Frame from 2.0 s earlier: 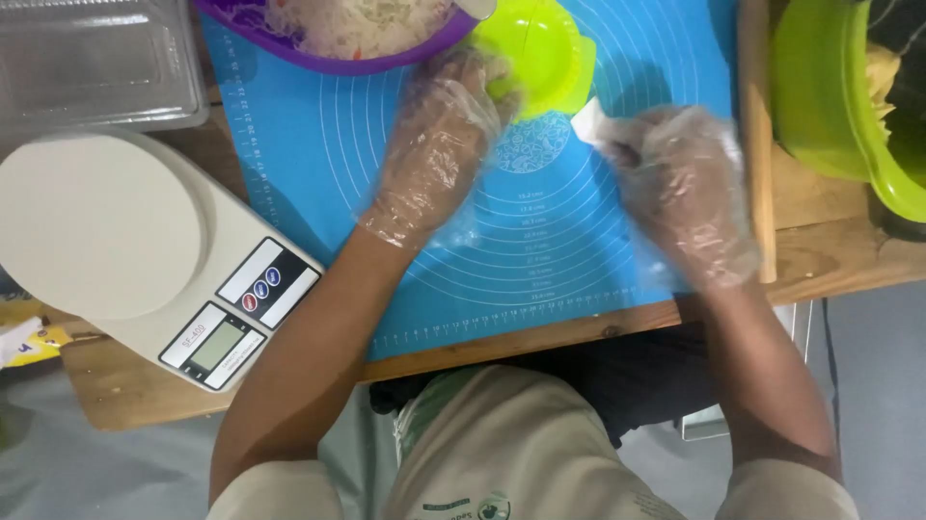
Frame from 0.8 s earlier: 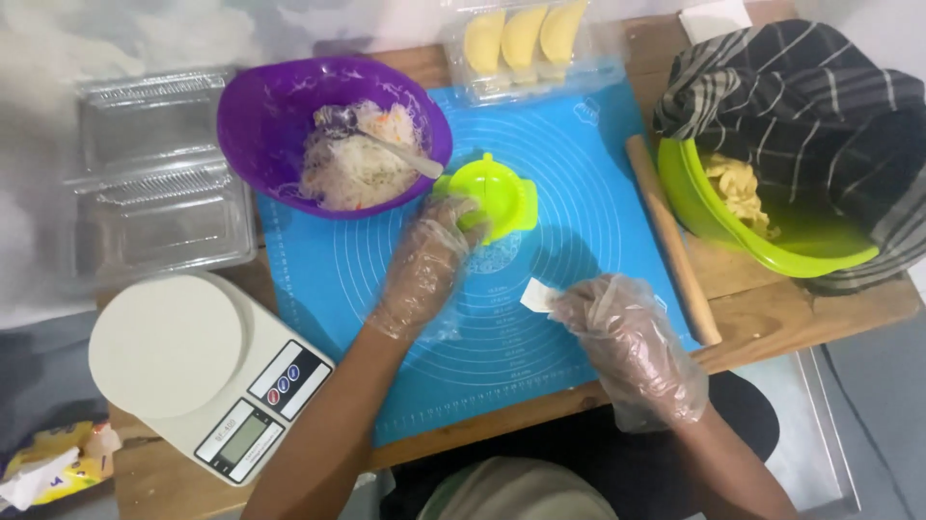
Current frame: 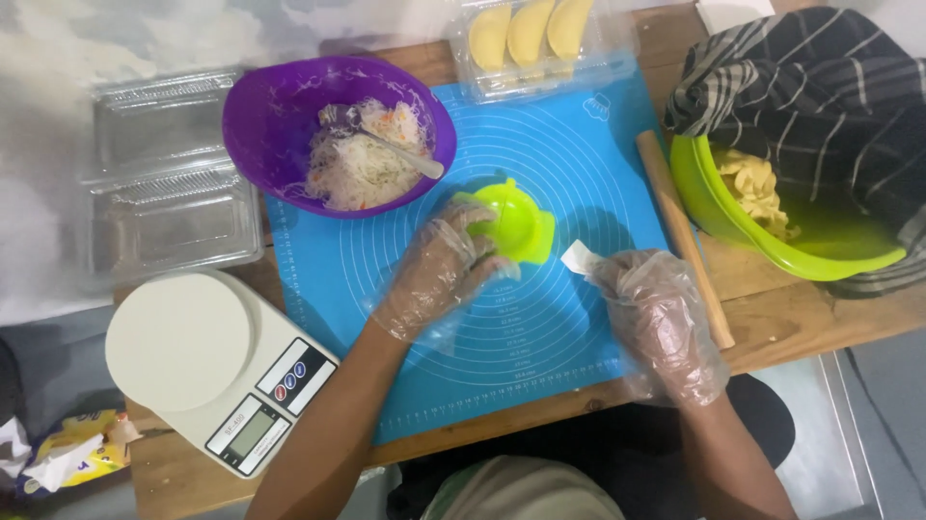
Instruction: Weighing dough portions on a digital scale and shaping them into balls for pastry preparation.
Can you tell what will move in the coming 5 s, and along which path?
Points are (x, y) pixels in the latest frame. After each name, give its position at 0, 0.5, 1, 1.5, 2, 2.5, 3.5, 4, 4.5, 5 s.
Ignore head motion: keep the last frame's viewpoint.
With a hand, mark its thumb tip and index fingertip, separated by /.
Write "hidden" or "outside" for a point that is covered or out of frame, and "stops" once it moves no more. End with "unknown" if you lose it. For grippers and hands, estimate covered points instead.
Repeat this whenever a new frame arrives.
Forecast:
lime green dumpling mold: (506, 222) (501, 229) (488, 242) (484, 256) (477, 255) (487, 232) (539, 139) stops
folded white tissue: (580, 260) (592, 251) (577, 240) (586, 214) (538, 303) (566, 317) (592, 204) (612, 148) (603, 199) (564, 314)
left hand: (512, 257)/(498, 241) (474, 230)/(458, 197) (449, 226)/(429, 220) (454, 221)/(454, 213) (426, 229)/(445, 205) (468, 251)/(478, 222) (542, 182)/(541, 157) (533, 183)/(531, 160) (528, 186)/(530, 160) (531, 188)/(527, 150)
right hand: (589, 260)/(620, 304) (601, 250)/(637, 297) (590, 246)/(607, 274) (594, 237)/(614, 236) (541, 338)/(554, 349) (574, 348)/(583, 361) (633, 215)/(629, 236) (640, 161)/(666, 180) (612, 206)/(626, 225) (595, 337)/(612, 339)

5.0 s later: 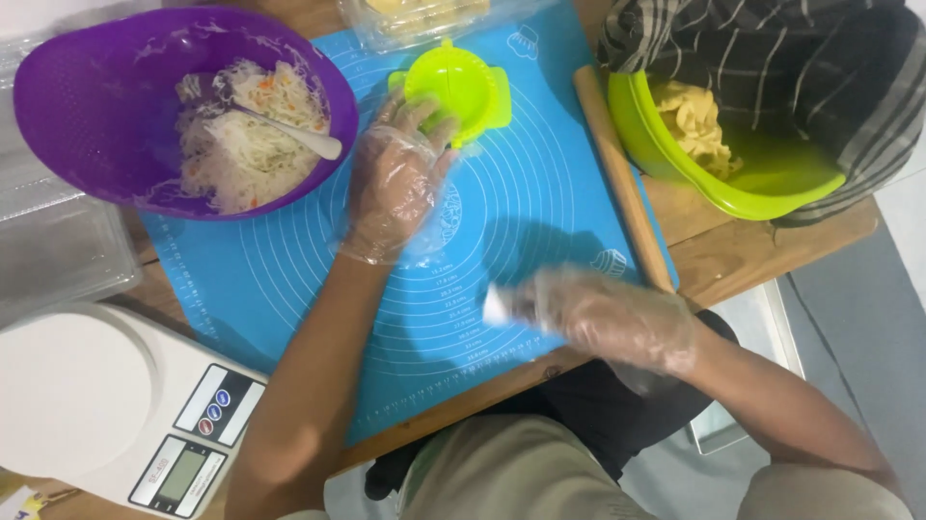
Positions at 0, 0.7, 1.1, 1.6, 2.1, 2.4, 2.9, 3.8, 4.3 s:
lime green dumpling mold: (451, 94) (477, 100) (524, 89) (531, 67) (531, 78) stops
folded white tissue: (499, 305) (508, 423) (588, 382) (642, 391) (659, 342) (774, 254) (524, 263) (354, 501) (295, 334)
white digital kitchen scale: (109, 409) (109, 409) (109, 409) (109, 409) (109, 409) (109, 409) (109, 409) (109, 409) (143, 397)
left hand: (454, 151)/(442, 107) (492, 155)/(486, 121) (532, 144)/(530, 115) (537, 115)/(536, 94) (601, 178)/(568, 172) (560, 310)/(538, 256) (560, 438)/(554, 393) (310, 479)/(290, 460) (220, 508)/(110, 513)
right hand: (535, 327)/(553, 326) (551, 400)/(553, 409) (622, 398)/(654, 392) (658, 403)/(642, 410) (681, 349)/(642, 346) (787, 262)/(751, 269) (594, 281)/(545, 270) (346, 405)/(366, 410) (297, 349)/(315, 349)

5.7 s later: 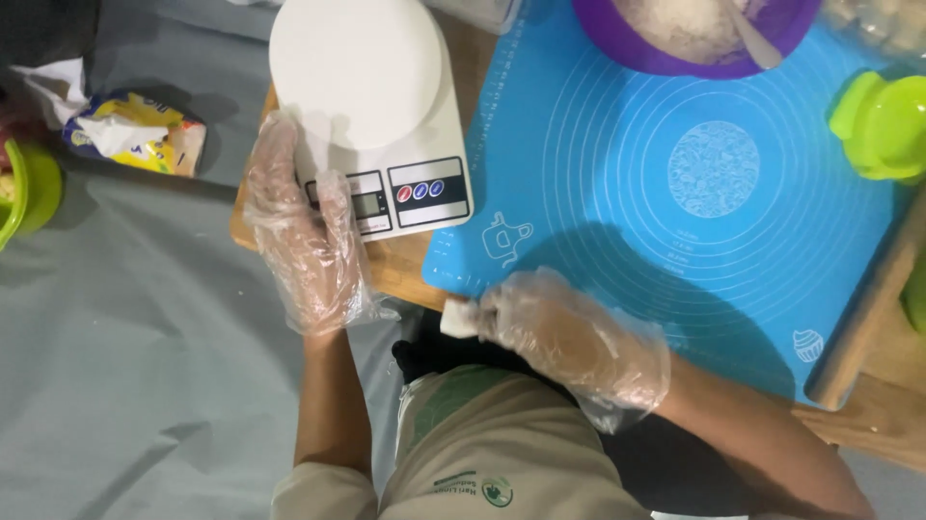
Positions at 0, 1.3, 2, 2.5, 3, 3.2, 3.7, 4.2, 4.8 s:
folded white tissue: (460, 319) (535, 93) (569, 378) (675, 418) outside outside outside stops
left hand: (325, 172)/(285, 117) (359, 179)/(311, 119) (400, 215)/(382, 192) (717, 339)/(788, 279) (747, 491)/(795, 427) (854, 499)/(846, 414) (910, 432)/outside (883, 356)/outside outside
right hand: (516, 285)/(513, 305) (552, 145)/(552, 143) (617, 403)/(634, 417) (750, 449)/(730, 448) outside outside outside outside outside

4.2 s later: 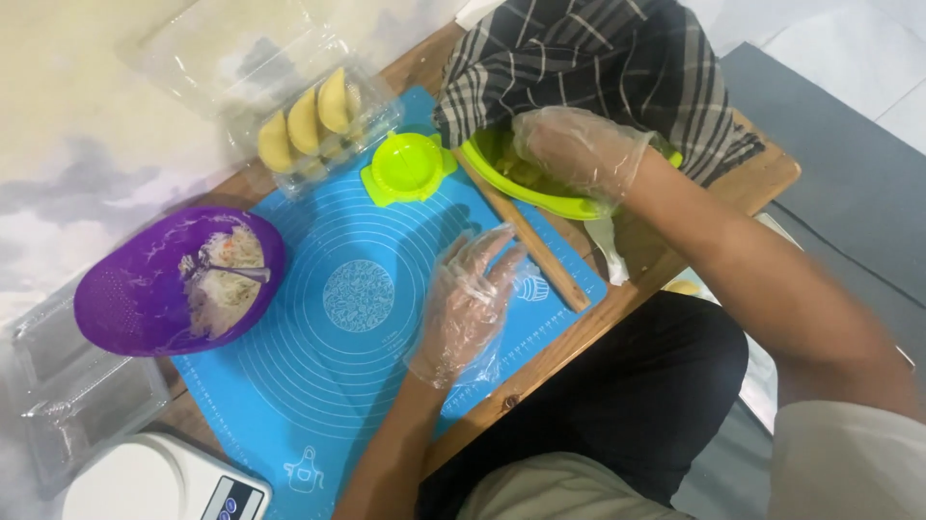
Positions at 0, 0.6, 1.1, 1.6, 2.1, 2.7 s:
small scrap of yellow dough: hidden hidden hidden hidden (636, 106) (422, 262)
left hand: (514, 274)/(527, 248) (533, 164)/(538, 79) (539, 159)/(548, 148) (534, 133)/(536, 132) (543, 159)/(539, 159) (414, 264)/(423, 227)
right hand: (522, 146)/(534, 153) (516, 155)/(536, 163) (538, 159)/(553, 159) (568, 168)/(563, 169) (615, 133)/(610, 125) (401, 274)/(372, 261)

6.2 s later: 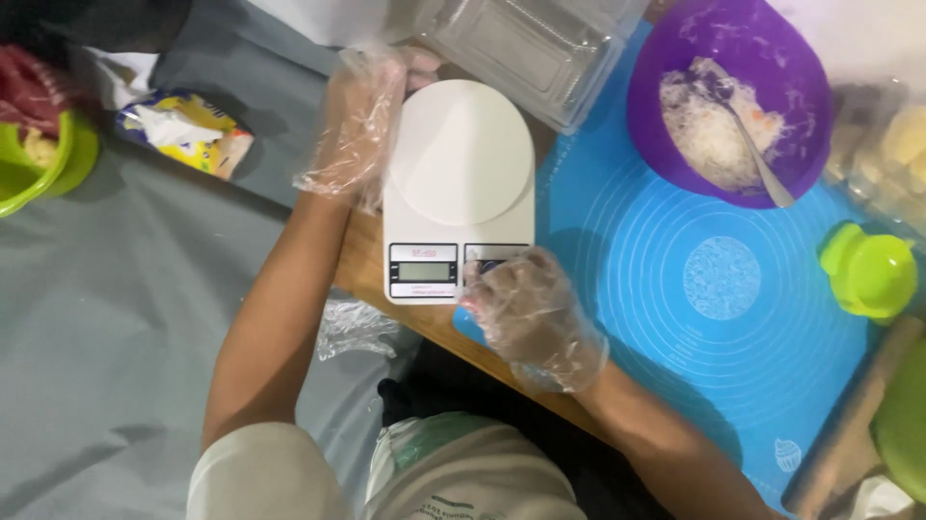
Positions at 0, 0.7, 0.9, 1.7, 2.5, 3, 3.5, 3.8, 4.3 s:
left hand: (396, 64)/(421, 72) (394, 59)/(430, 74) (404, 65)/(431, 71) (372, 42)/(393, 76) (346, 53)/(385, 85) (347, 35)/(395, 73) (397, 76)/(404, 60) (660, 343)/(668, 326) (715, 487)/(700, 489)
right hand: (489, 304)/(468, 283) (534, 242)/(526, 239) (536, 240)/(527, 239) (546, 238)/(529, 250) (547, 237)/(537, 263) (549, 245)/(543, 248) (873, 470)/(881, 444) outside outside

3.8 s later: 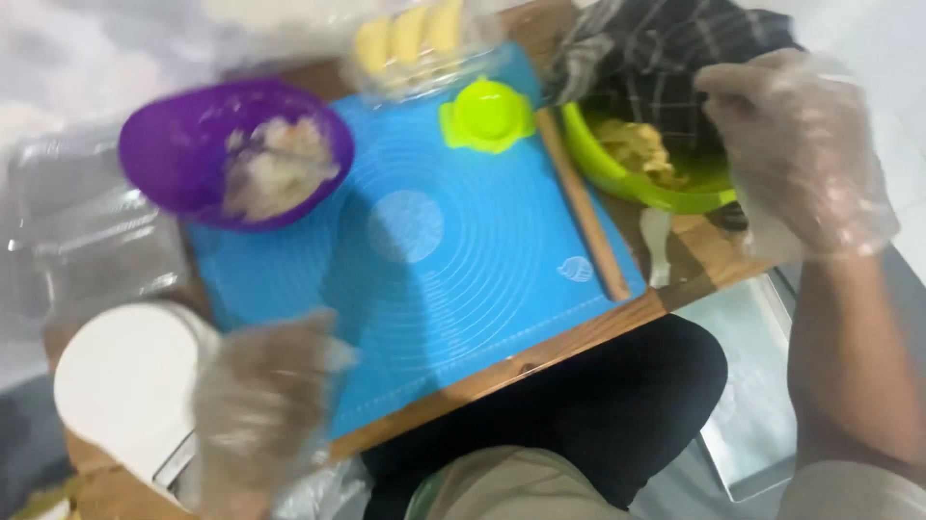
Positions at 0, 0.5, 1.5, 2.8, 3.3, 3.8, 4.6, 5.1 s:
small lump of yellow dough: hidden hidden hidden (316, 374) (173, 348) stops
left hand: (314, 352)/(323, 329) (511, 368)/(506, 381) (481, 350)/(481, 338) (272, 448)/(270, 432) outside/(37, 467) outside/(37, 477) (65, 474)/(57, 472) unknown
right hand: (711, 112)/(693, 91) (655, 133)/(634, 129) (641, 160)/(618, 148) (292, 409)/(290, 388) (192, 332)/(173, 319) (245, 291)/(235, 293) (260, 297)/(252, 297) (655, 70)/(661, 74)

